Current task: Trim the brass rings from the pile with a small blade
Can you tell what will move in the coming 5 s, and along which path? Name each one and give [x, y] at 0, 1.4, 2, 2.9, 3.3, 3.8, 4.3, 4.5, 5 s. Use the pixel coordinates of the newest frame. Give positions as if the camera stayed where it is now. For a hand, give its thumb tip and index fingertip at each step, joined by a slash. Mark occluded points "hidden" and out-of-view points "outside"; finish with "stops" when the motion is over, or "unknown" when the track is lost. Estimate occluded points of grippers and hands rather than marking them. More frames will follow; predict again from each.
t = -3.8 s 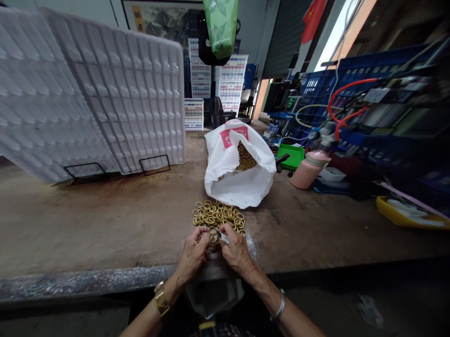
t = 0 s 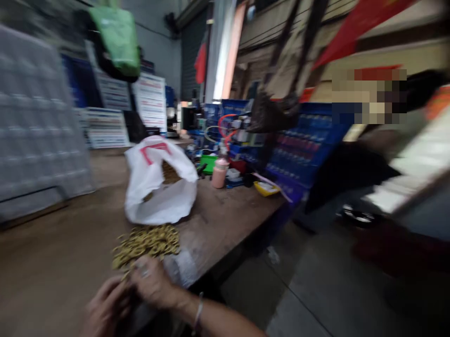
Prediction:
small blade with pale handle: hidden [145, 266] [143, 281] [138, 280] [136, 279] [134, 278] [135, 276] [140, 278] [135, 279]
handful of brass rings: [127, 279] [126, 292] [126, 291] [106, 314] [112, 306] [113, 305] [114, 303] [113, 303] [111, 312]
left hand: [138, 273]/[134, 276] [128, 281]/[130, 287] [126, 283]/[127, 288] [108, 289]/[115, 297] [112, 293]/[115, 294] [114, 293]/[116, 299] [113, 293]/[116, 297] [111, 293]/[115, 298] [109, 300]/[113, 306]

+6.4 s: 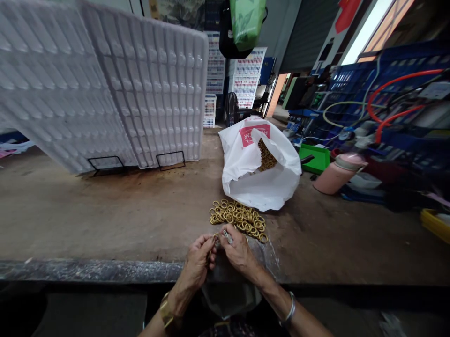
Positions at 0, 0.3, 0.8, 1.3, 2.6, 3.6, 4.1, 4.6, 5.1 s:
small blade with pale handle: [228, 237] [226, 233] [226, 238] [222, 249] [236, 234] [227, 236] [228, 237] [220, 248] [228, 237]
handful of brass rings: [215, 241] [215, 245] [211, 254] [211, 251] [201, 257] [211, 248] [210, 253] [210, 249] [207, 252]
left hand: [215, 237]/[215, 241] [215, 239]/[216, 247] [215, 244]/[215, 251] [211, 242]/[213, 250] [205, 241]/[208, 244] [215, 244]/[216, 250] [213, 242]/[215, 250] [213, 243]/[213, 250] [211, 250]/[212, 257]
right hand: [222, 234]/[221, 238] [219, 234]/[221, 242] [218, 237]/[222, 246] [226, 253]/[219, 249] [238, 238]/[237, 236] [218, 236]/[222, 249] [219, 236]/[219, 247] [224, 255]/[216, 251] [234, 244]/[228, 238]

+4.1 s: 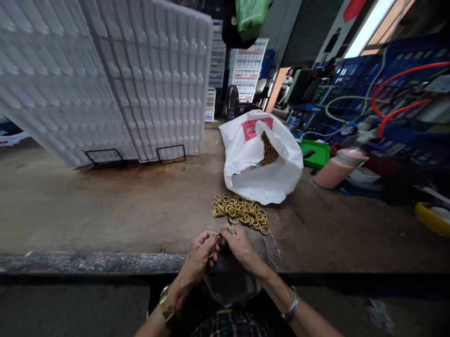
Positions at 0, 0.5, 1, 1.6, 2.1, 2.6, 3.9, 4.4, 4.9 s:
small blade with pale handle: [231, 229] [223, 241] [231, 230] [223, 243] [223, 241] [228, 236] [226, 224] stops
handful of brass rings: [214, 244] [214, 241] [212, 243] [209, 242] [209, 244] [210, 253] hidden hidden hidden
left hand: [218, 234]/[219, 241] [218, 235]/[217, 242] [216, 241]/[217, 248] [214, 240]/[214, 247] [215, 242]/[214, 249] [214, 251]/[215, 260] unknown
right hand: [222, 228]/[223, 239] [228, 247]/[219, 243] [237, 236]/[231, 231] [229, 248]/[220, 243] [227, 247]/[220, 246] [237, 242]/[230, 238] [218, 225]/[220, 229] unknown

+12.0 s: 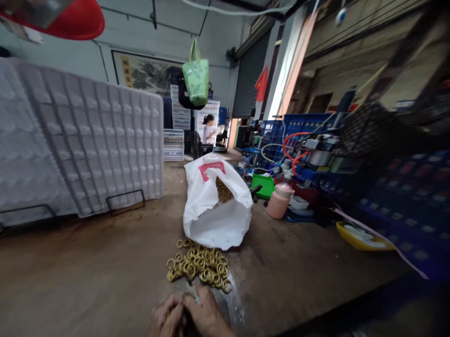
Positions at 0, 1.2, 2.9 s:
small blade with pale handle: [194, 292] [187, 326] [200, 295]
left hand: [186, 296]/[184, 313] [178, 323]/[177, 333] [177, 310]/[176, 307]
right hand: [190, 295]/[185, 299] [194, 329]/[185, 325] [197, 301]/[194, 300]

